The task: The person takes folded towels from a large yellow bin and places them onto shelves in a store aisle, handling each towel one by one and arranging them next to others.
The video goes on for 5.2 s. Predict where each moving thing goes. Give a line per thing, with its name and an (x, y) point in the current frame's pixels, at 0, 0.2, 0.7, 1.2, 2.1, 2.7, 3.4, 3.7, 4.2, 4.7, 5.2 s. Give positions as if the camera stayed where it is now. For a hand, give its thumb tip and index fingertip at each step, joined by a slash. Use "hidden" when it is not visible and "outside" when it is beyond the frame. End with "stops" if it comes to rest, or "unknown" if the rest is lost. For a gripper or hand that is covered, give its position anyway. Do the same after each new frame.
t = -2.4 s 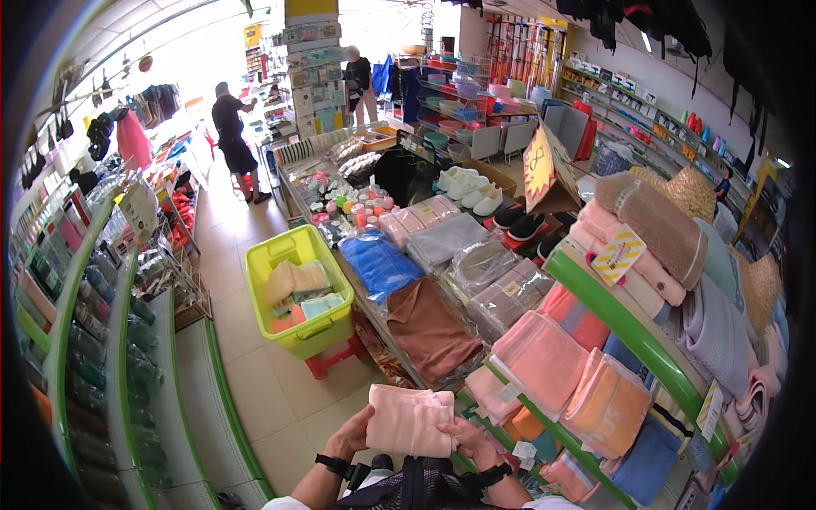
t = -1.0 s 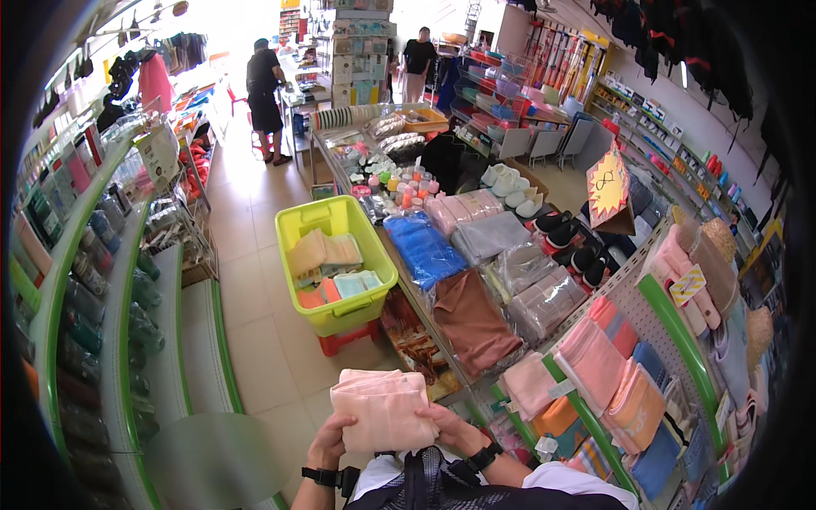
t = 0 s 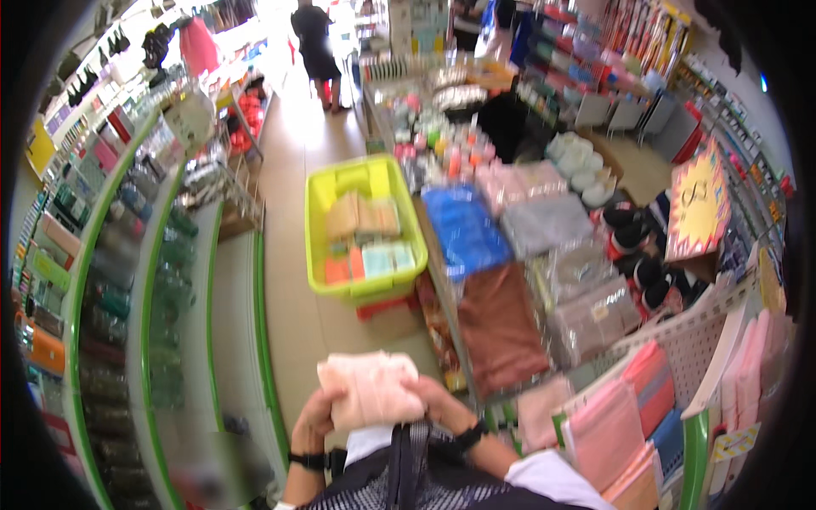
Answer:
pale pink folded towels: (371, 390) (362, 366) (333, 302) (331, 272) (367, 211) (376, 238) (383, 251) (384, 248) (385, 239) stops
left hand: (347, 388)/(360, 375) (334, 361)/(345, 348) (296, 276)/(306, 269) (307, 232)/(315, 232) (351, 185)/(352, 181) (359, 223)/(358, 218) (370, 247)/(368, 247) (371, 244)/(370, 246) (370, 241)/(364, 239) (360, 249)/(361, 244) (347, 259)/(350, 253)
right hand: (403, 377)/(391, 378) (389, 355)/(379, 356) (342, 286)/(340, 287) (349, 252)/(345, 253) (386, 191)/(389, 193) (392, 219)/(398, 217) (394, 244)/(397, 248) (394, 244)/(399, 246) (389, 237)/(391, 232) (394, 264)/(399, 264) (370, 278)/(380, 278)

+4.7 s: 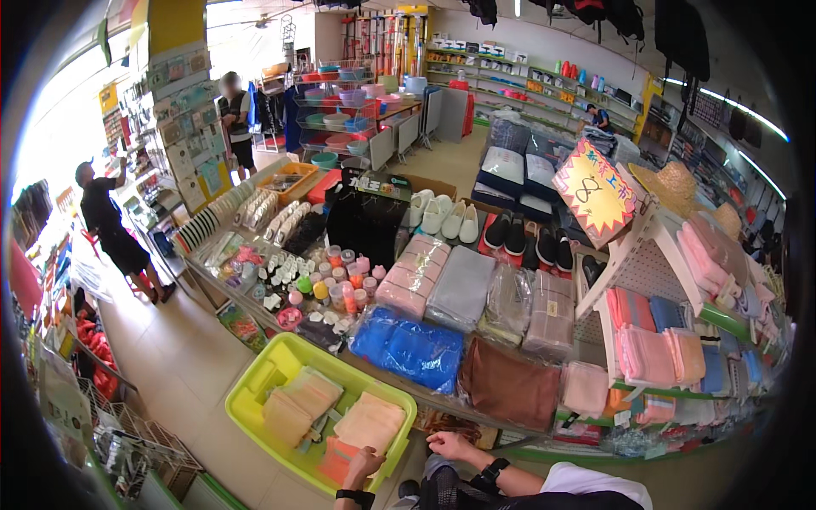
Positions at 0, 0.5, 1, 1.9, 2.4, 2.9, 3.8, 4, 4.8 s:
orange and teal A+ towels: (622, 403) (622, 403) (622, 403) (622, 403) (622, 403) (622, 403) (645, 397) (640, 407) (607, 476)
left hand: (388, 457)/(375, 450) (392, 476)/(381, 467) (487, 475)/(478, 466) (616, 476)/(616, 465) (636, 404)/(629, 402) (628, 381)/(626, 386) (651, 375)/(651, 374) (649, 402)/(647, 393) (619, 495)/(616, 479)
right hand: (435, 443)/(434, 437) (440, 471)/(440, 462) (526, 485)/(527, 478) (620, 506)/(618, 503) (646, 467)/(641, 465) (651, 425)/(647, 425) (668, 425)/(662, 424) (668, 420)/(657, 425) (642, 477)/(636, 474)

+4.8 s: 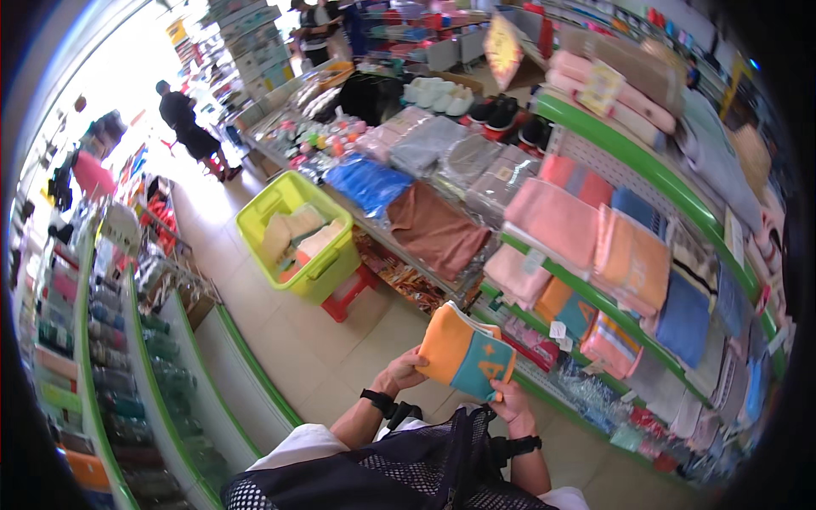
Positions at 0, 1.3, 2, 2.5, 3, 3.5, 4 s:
orange and teal A+ towels: (467, 353) (296, 323) (290, 275) (268, 245) (280, 245) (284, 256) (282, 257)
left hand: (431, 360)/(447, 342) (274, 341)/(285, 332) (267, 284)/(275, 282) (253, 257)/(258, 256) (270, 260)/(268, 263) (281, 271)/(275, 272) (275, 266)/(272, 266)
right hand: (496, 379)/(492, 370) (318, 309)/(313, 314) (306, 257)/(304, 265) (278, 232)/(278, 236) (294, 237)/(294, 236) (294, 246)/(293, 247) (298, 252)/(304, 247)

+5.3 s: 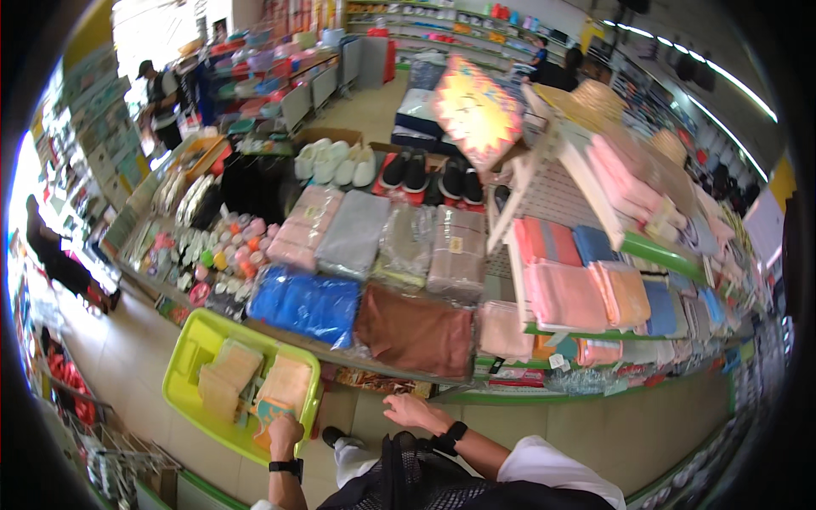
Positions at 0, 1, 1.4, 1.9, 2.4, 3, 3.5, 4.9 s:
pink striped folded towels: (599, 351) (599, 351) (599, 351) (599, 351) (599, 351) (606, 341) (625, 344) outside
left hand: (299, 428)/(294, 428) (562, 399)/(557, 397) (587, 410)/(585, 409) (592, 406)/(588, 396) (598, 337)/(593, 336) (597, 337)/(594, 328) (620, 351)/(620, 348) outside
right hand: (385, 413)/(386, 402) (579, 432)/(574, 431) (581, 466)/(575, 467) (622, 451)/(619, 449) (628, 465)/(621, 466) (635, 377)/(629, 377) (647, 360)/(635, 365) (563, 506)/outside

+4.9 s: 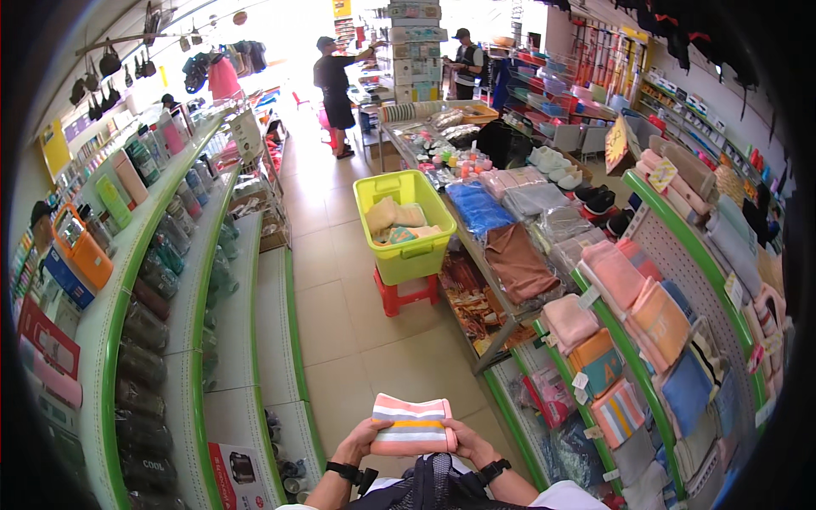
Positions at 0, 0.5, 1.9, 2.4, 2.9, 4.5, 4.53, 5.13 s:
pink striped folded towels: (413, 426) (422, 369) (397, 275) (384, 217) (400, 201) (406, 206) stops
left hand: (393, 421)/(398, 418) (412, 363)/(414, 361) (383, 249)/(380, 249) (380, 188)/(374, 188) (395, 188)/(388, 190) (386, 213)/(389, 216) (389, 216)/(393, 218) (439, 304)/(444, 307)
right hand: (441, 420)/(428, 423) (456, 358)/(442, 365) (416, 250)/(411, 257) (405, 194)/(405, 201) (413, 183)/(421, 181) (396, 209)/(401, 213) (400, 210)/(405, 216) (436, 329)/(442, 334)

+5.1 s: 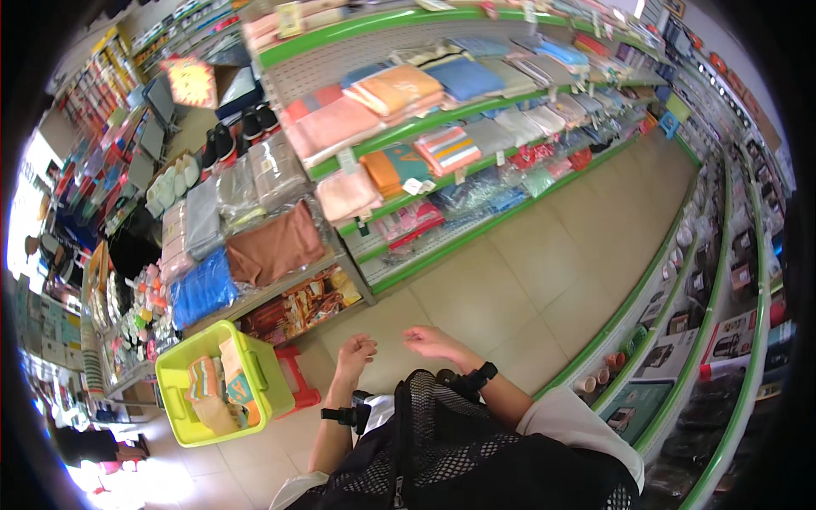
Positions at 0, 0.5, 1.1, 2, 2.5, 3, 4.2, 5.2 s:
light gray folded towel: (490, 135) (490, 135) (490, 135) (490, 135) (490, 135) (494, 133) (573, 177) (520, 331)
left hand: (370, 345)/(368, 338) (480, 298)/(476, 291) (487, 213)/(487, 212) (520, 147)/(514, 146) (484, 136)/(489, 144) (480, 121)/(481, 129) (589, 171)/(578, 172) (544, 343)/(529, 339)
right hand: (405, 345)/(405, 336) (534, 312)/(528, 311) (539, 230)/(534, 234) (584, 180)/(579, 183) (589, 171)/(583, 175) (566, 145)/(561, 149) (592, 173)/(582, 177) (527, 298)/(525, 308)

